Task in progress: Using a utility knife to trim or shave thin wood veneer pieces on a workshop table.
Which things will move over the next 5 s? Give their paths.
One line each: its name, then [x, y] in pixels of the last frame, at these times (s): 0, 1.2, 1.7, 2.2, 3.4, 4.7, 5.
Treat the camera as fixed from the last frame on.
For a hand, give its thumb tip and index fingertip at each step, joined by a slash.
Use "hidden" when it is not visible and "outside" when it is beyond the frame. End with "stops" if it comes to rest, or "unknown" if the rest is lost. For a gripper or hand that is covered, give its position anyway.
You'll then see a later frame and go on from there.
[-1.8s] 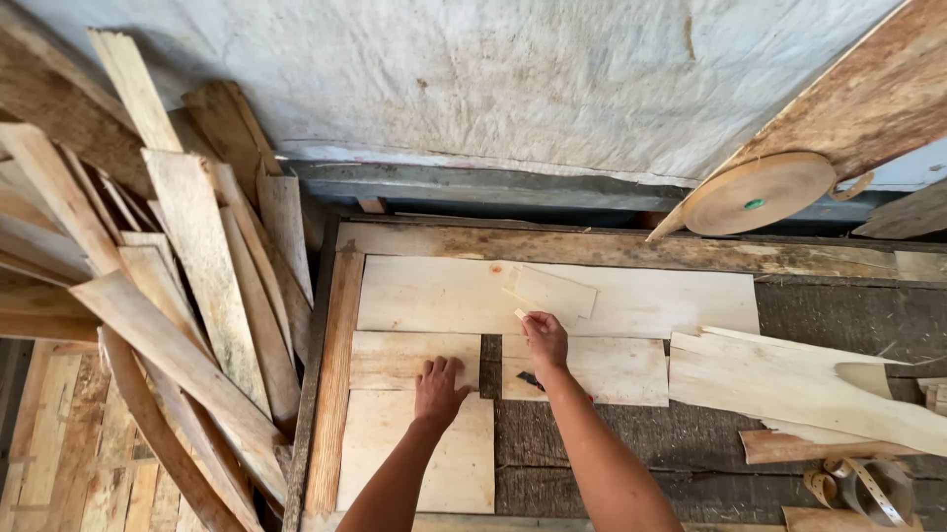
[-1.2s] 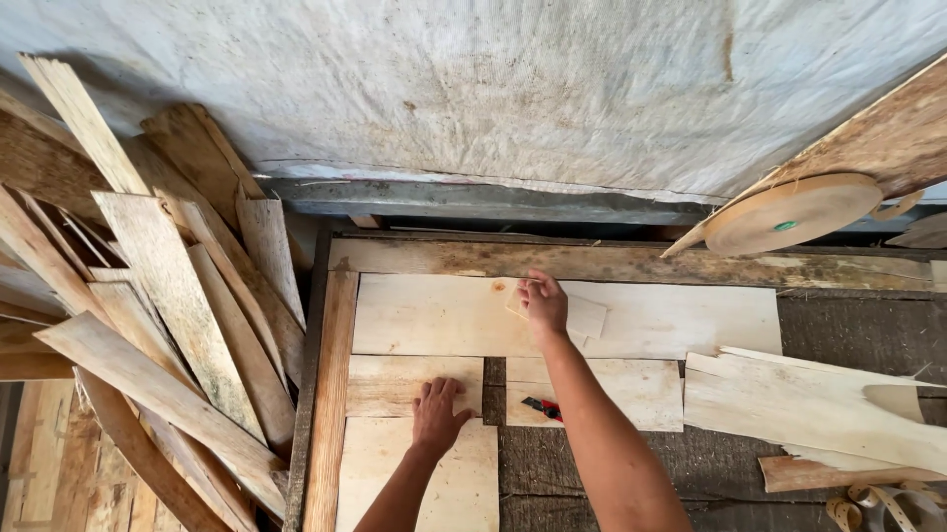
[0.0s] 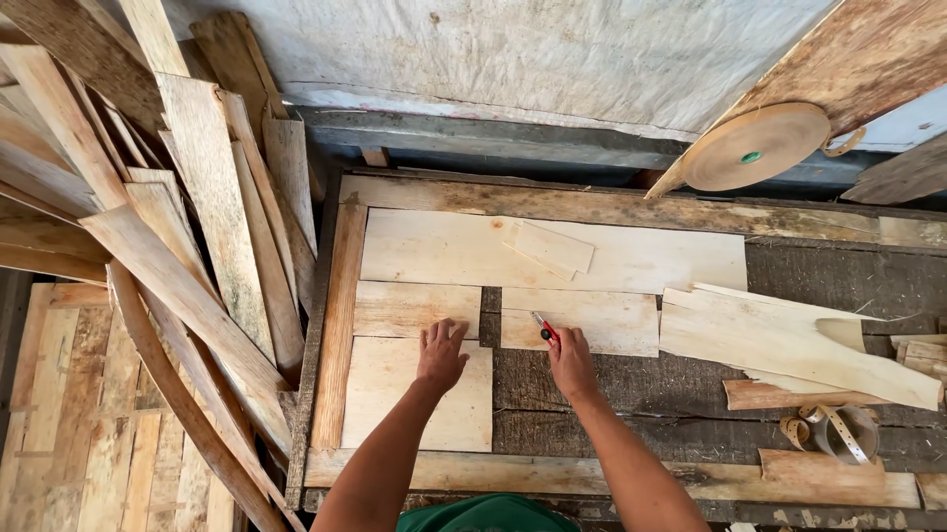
red utility knife: [546, 330] [523, 349] [510, 349] [514, 345] [573, 342] [494, 333] [492, 332]
rectangular veneer piece: [580, 322] [571, 323] [561, 324] [563, 322] [560, 319] [550, 326] [550, 321]
left hand: [466, 357]/[464, 322] [469, 358]/[465, 323] [470, 361]/[466, 324] [470, 363]/[475, 343] [474, 366]/[482, 329] [424, 337]/[390, 290] [424, 336]/[389, 286]
right hand: [554, 342]/[556, 331] [533, 362]/[534, 353] [521, 364]/[521, 354] [525, 358]/[527, 350] [575, 354]/[579, 344] [501, 347]/[505, 335] [502, 346]/[505, 335]

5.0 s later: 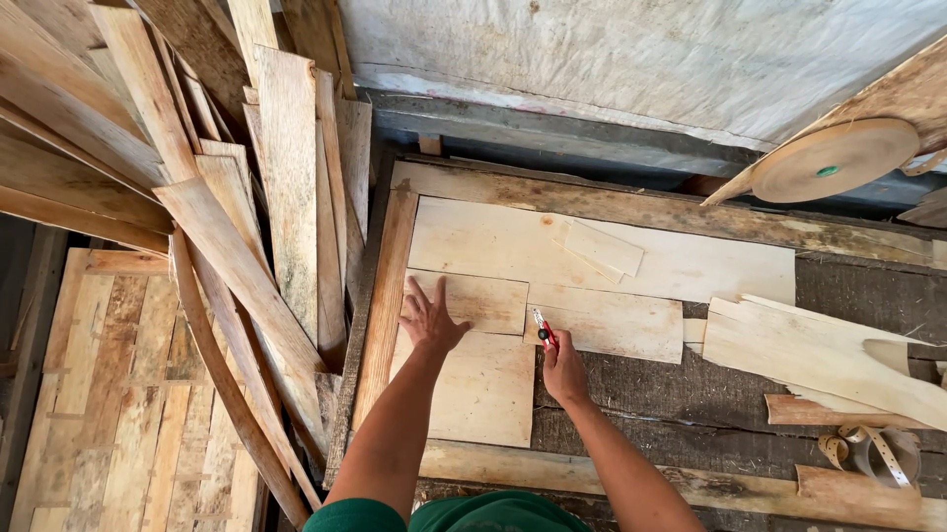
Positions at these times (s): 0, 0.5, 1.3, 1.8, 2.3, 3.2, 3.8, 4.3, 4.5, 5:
red utility knife: [543, 330] [539, 321] [527, 314] [544, 310] [537, 319] [539, 332] [513, 341] [483, 341] stops
right hand: [550, 344]/[552, 334] [546, 337]/[548, 326] [531, 327]/[535, 317] [545, 321]/[546, 314] [521, 330]/[542, 324] [535, 344]/[546, 338] [521, 353]/[515, 332] [495, 345]/[482, 338] stops

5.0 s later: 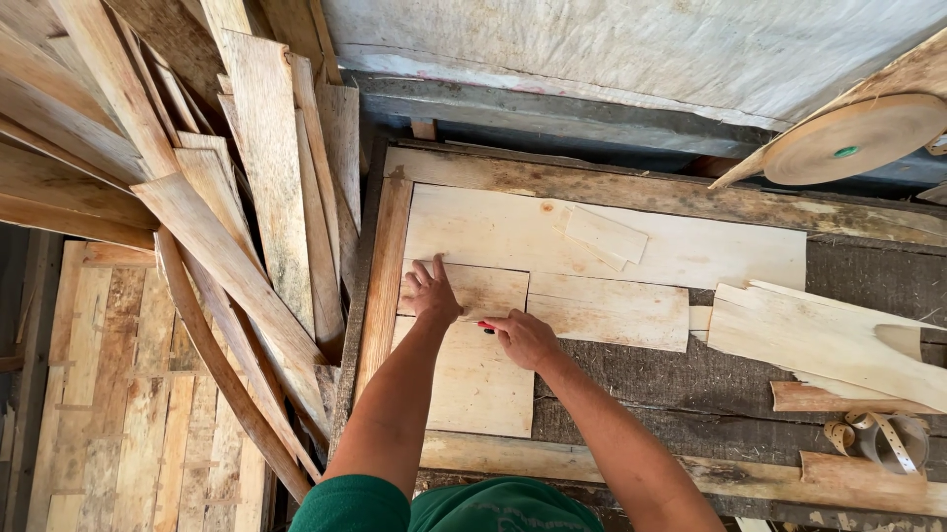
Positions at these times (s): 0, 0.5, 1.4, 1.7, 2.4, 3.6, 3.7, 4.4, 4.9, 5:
right hand: [499, 330]/[486, 320] [499, 329]/[487, 320] [498, 329]/[489, 319] [506, 327]/[497, 318] [507, 329]/[495, 318] [480, 327]/[467, 316] [482, 326]/[469, 316] [500, 328]/[488, 318] [509, 328]/[498, 319] [502, 329]/[489, 320]

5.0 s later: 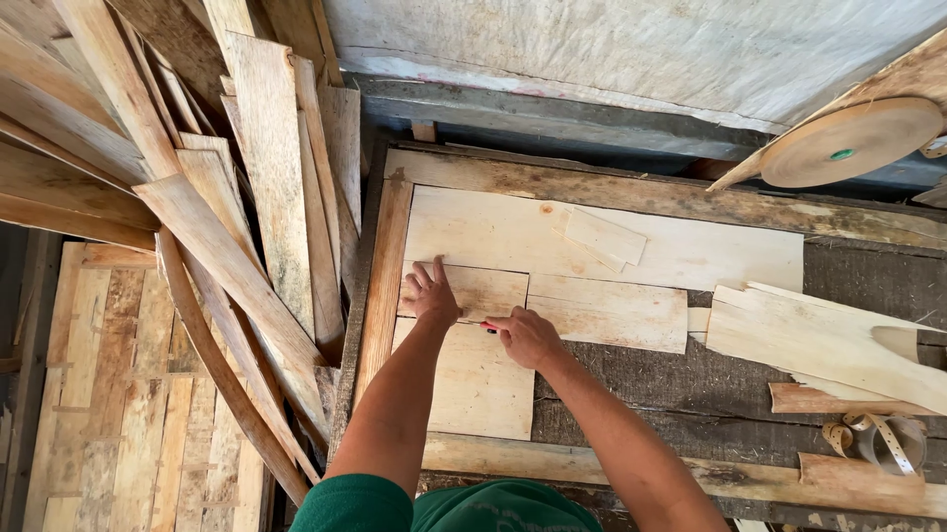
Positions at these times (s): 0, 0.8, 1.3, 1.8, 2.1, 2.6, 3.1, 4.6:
red utility knife: [488, 325] [464, 325] [466, 322] [477, 323] [486, 325] [493, 326] [520, 326] [521, 310]
left hand: [464, 318]/[435, 255] [464, 318]/[435, 254] [466, 318]/[435, 253] [463, 316]/[435, 254] [464, 315]/[433, 254] [466, 316]/[435, 254] [464, 314]/[434, 255] [474, 321]/[466, 284]
right hand: [502, 331]/[489, 321] [479, 332]/[463, 320] [479, 327]/[464, 318] [490, 330]/[477, 317] [498, 330]/[486, 320] [505, 332]/[495, 321] [535, 329]/[522, 320] [526, 324]/[525, 313]

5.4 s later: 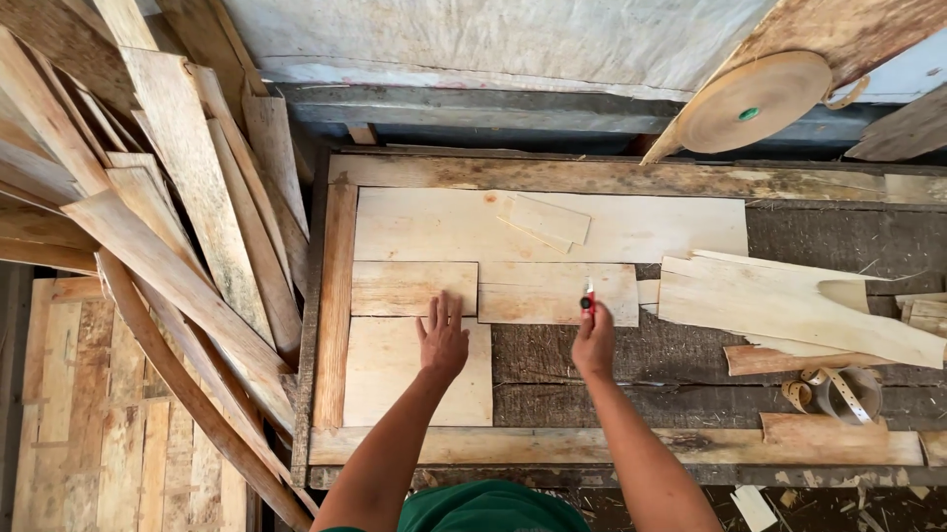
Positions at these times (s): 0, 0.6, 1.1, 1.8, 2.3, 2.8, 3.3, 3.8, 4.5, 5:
red utility knife: [589, 303] [623, 306] [632, 307] [650, 343] [645, 368] [652, 360] [724, 336] [747, 330] [796, 284] [803, 269]
forked veneer sheet: [781, 306] [781, 306] [781, 306] [781, 306] [781, 306] [781, 306] [781, 306] [784, 308] [835, 281] [819, 254]
left hand: [467, 331]/[458, 295] [475, 332]/[459, 294] [483, 332]/[459, 294] [523, 385]/[519, 349] [510, 381]/[514, 352] [537, 376]/[527, 353] [628, 341]/[617, 345] [663, 332]/[654, 327] [686, 308]/[654, 282] [691, 304]/[670, 272]
right hand: [587, 311]/[592, 301] [620, 316]/[623, 314] [632, 316]/[636, 305] [647, 354]/[647, 347] [644, 378]/[648, 371] [654, 372]/[655, 364] [722, 343]/[731, 342] [763, 341]/[757, 314] [811, 289]/[815, 263] [814, 265]/[832, 235]

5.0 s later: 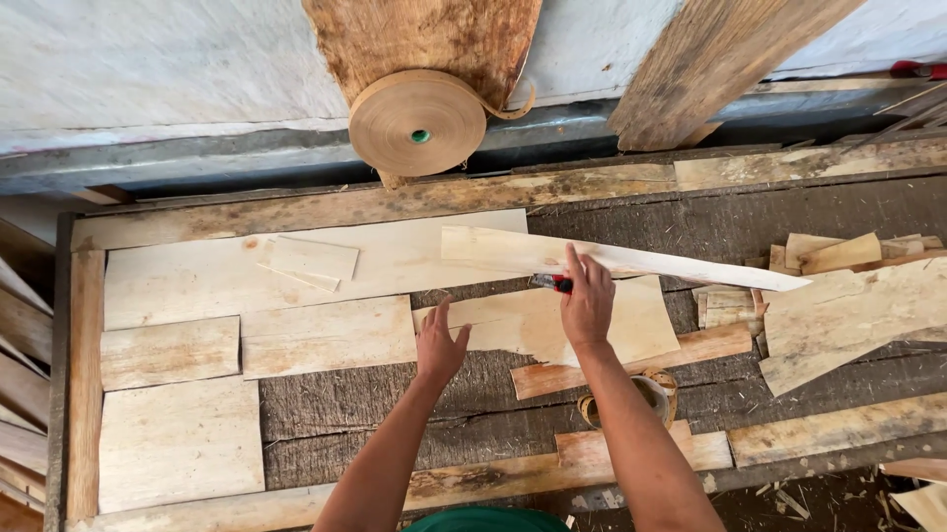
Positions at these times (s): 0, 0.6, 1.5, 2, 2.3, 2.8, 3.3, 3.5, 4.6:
red utility knife: [553, 282] [541, 297] [493, 315] [488, 305] [498, 299] [535, 277] [441, 346] [423, 349] [433, 341]
forked veneer sheet: [599, 257] [581, 227] stops
tapered veneer sheet: [565, 324] [588, 299] [568, 315] [567, 319] [572, 323] [611, 315] stops
left hand: [469, 328]/[446, 296] [475, 333]/[462, 298] [440, 365]/[421, 324] [420, 365]/[397, 330] [421, 362]/[396, 328] [415, 369]/[390, 328] [408, 367]/[384, 332] [406, 364]/[380, 332] [371, 389]/[354, 351]
right hand: [568, 275]/[571, 244] [553, 303]/[548, 272] [510, 316]/[496, 292] [504, 305]/[501, 301] [519, 301]/[510, 292] [549, 283]/[550, 274] [439, 347]/[436, 338] [426, 356]/[417, 335] [425, 347]/[425, 327]

